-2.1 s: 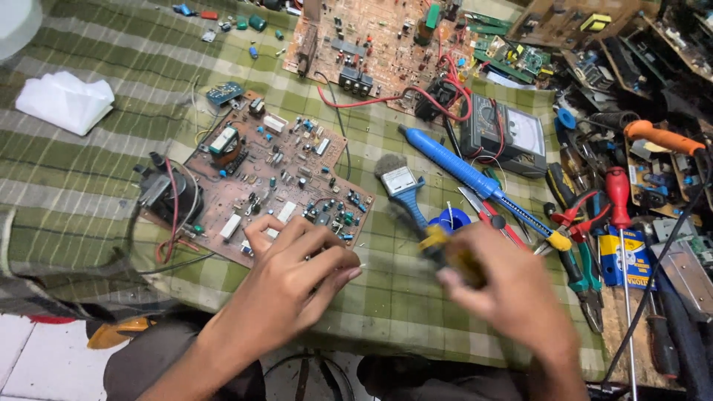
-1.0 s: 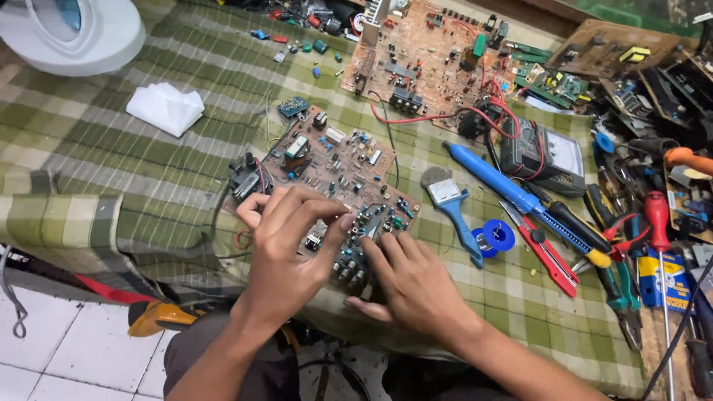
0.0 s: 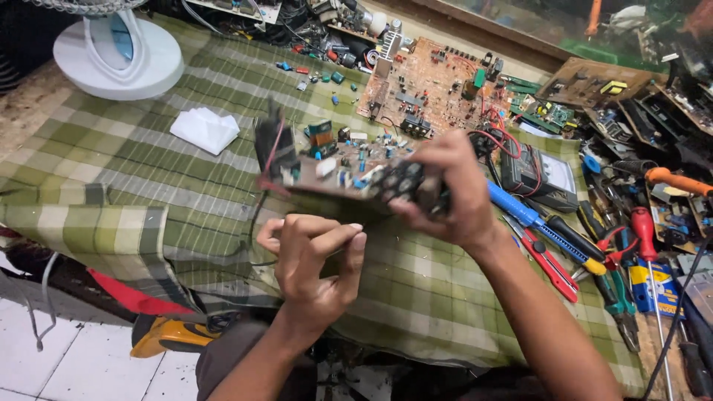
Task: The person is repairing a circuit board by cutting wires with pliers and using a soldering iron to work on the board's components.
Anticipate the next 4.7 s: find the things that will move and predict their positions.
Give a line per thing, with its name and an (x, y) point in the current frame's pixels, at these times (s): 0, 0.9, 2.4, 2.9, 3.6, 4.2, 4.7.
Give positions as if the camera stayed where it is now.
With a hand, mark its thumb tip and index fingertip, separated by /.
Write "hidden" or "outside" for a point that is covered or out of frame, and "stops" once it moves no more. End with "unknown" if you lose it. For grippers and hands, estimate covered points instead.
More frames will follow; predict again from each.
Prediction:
large green and brown circuit board: (351, 167) (405, 193) (366, 192) stops
orange-handled soldering iron: (662, 176) (662, 176) (662, 176) (662, 176) (670, 179) (653, 230) (630, 298)
small thin wire piece: hidden hidden (438, 274) hidden hidden (413, 240) (411, 237)
left hand: (360, 235)/(359, 231) (428, 266)/(420, 265) (439, 285)/(433, 277) (420, 272)/(423, 261) (410, 247)/(413, 224) (400, 246)/(400, 202) (414, 221)/(428, 190)
right hand: (397, 207)/(417, 161) (518, 191)/(486, 186) (451, 287)/(449, 266) (533, 240)/(531, 235) (696, 188)/(697, 190) unknown

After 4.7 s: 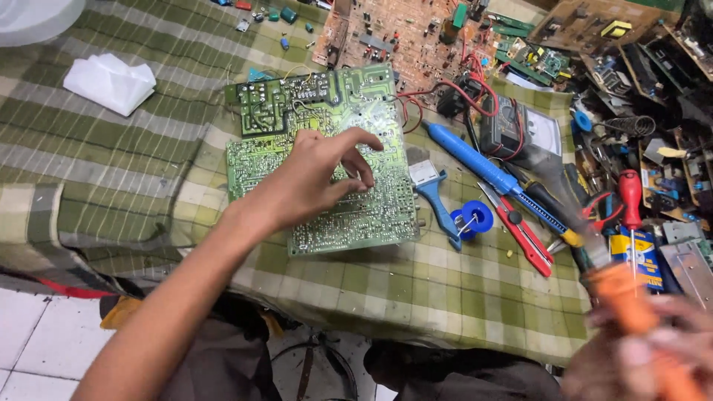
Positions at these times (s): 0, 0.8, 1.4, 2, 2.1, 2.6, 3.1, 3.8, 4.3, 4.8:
orange-handled soldering iron: (615, 287) (415, 287) (415, 295) (411, 298) (412, 298) (412, 296) (411, 294) (413, 296) (409, 294) (407, 293)
left hand: (365, 191)/(381, 152) (352, 201)/(367, 172) (355, 203)/(370, 178) (353, 201)/(367, 177) (355, 202)/(368, 177) (356, 198)/(367, 176) (354, 197)/(367, 176) (350, 196)/(371, 178) (342, 191)/(370, 183) (340, 192)/(369, 184)
right hand: (638, 339)/(662, 332) (453, 334)/(464, 337) (447, 347)/(457, 348) (444, 348)/(452, 350) (445, 349)/(452, 349) (448, 350)/(454, 348) (447, 348)/(453, 346) (451, 348)/(455, 346) (445, 344)/(450, 347) (447, 346)/(449, 341)

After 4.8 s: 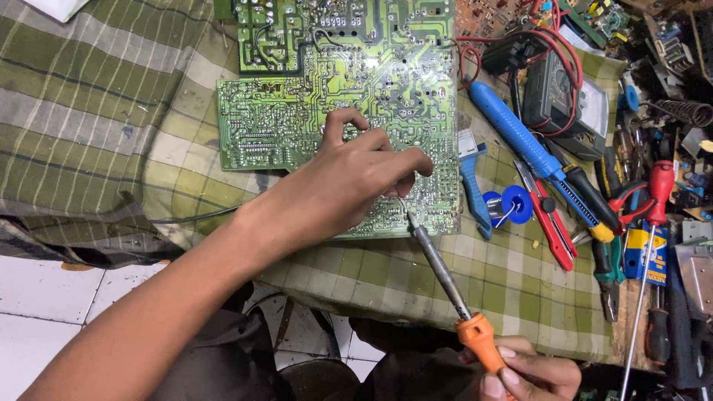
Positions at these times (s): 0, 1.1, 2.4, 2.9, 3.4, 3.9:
left hand: (383, 178)/(426, 174) (385, 177)/(423, 178) (373, 177)/(423, 181) (377, 188)/(427, 178) (367, 180)/(430, 176) (367, 175)/(431, 177)

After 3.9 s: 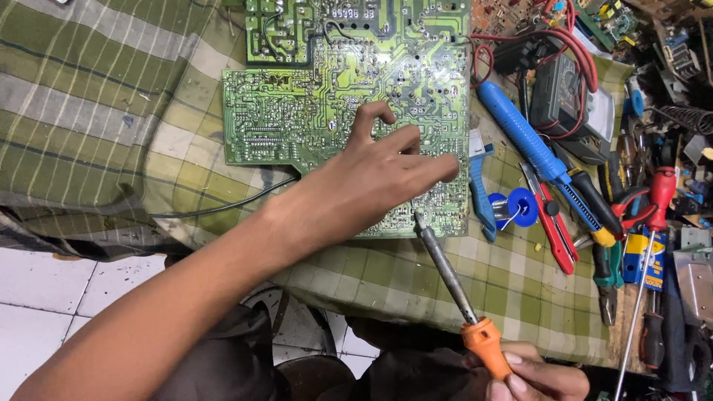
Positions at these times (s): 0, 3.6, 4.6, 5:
orange-handled soldering iron: (479, 332) (553, 346) (564, 349) (586, 355)
left hand: (379, 174)/(446, 179) (386, 177)/(455, 177) (395, 173)/(447, 177) (414, 181)/(438, 158)
right hand: (500, 378)/(512, 374) (578, 367)/(562, 380) (608, 400)/(594, 391) outside/(615, 399)

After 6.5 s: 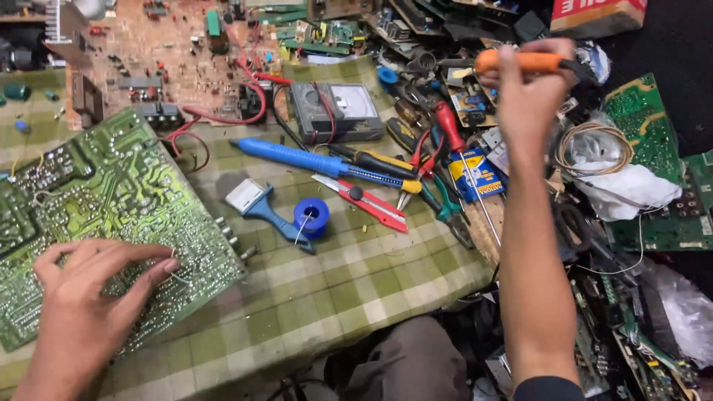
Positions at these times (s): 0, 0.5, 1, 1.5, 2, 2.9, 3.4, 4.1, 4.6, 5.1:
yellow and black cutting pliers: (370, 159) (370, 159) (370, 159) hidden hidden (363, 160) (345, 101) (268, 247) (256, 252) (255, 254)
orange-handled soldering iron: (496, 62) (445, 51) (440, 65) (440, 65) (440, 65) (440, 65) (440, 65) hidden hidden hidden
small thin wire piece: (178, 276) hidden hidden hidden hidden hidden hidden hidden (153, 276) (155, 276)
left hand: (174, 274)/(168, 263) (165, 274)/(158, 271) (166, 287)/(152, 268) (154, 292)/(148, 278) (153, 285)/(141, 285) (163, 279)/(155, 279) (147, 290)/(139, 274) (166, 286)/(159, 275) (155, 291)/(150, 278) (159, 290)/(151, 278)
right hand: (507, 51)/(527, 50) (446, 38)/(465, 36) (392, 100)/(402, 92) (293, 181)/(297, 178) (347, 159)/(346, 158) (372, 167)/(380, 154) (347, 127)/(356, 141) (254, 271)/(258, 256) (242, 273)/(262, 260) (238, 275)/(259, 262)

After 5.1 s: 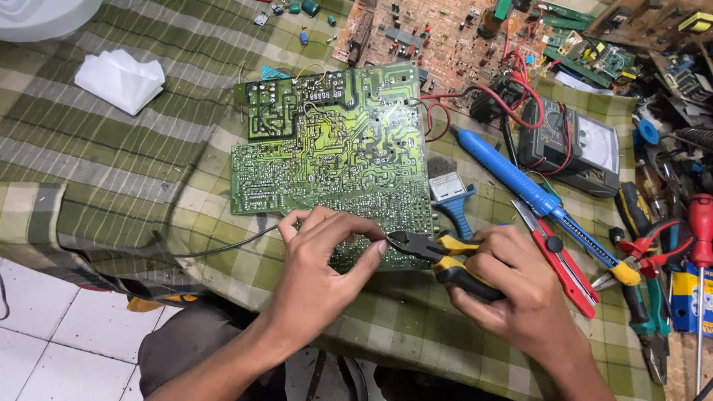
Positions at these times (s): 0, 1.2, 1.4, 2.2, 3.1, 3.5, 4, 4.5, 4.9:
left hand: (387, 253)/(381, 236) (382, 252)/(379, 240) (382, 252)/(378, 242) (381, 253)/(377, 243) (388, 255)/(383, 244) (390, 254)/(385, 252) (385, 253)/(384, 241) (386, 251)/(386, 241) (391, 255)/(389, 248)
right hand: (450, 277)/(478, 278) (446, 283)/(472, 260) (445, 275)/(476, 283) (446, 275)/(477, 285) (447, 285)/(453, 243) (467, 276)/(459, 248) (453, 269)/(484, 283) (460, 270)/(485, 268) (466, 274)/(464, 251)

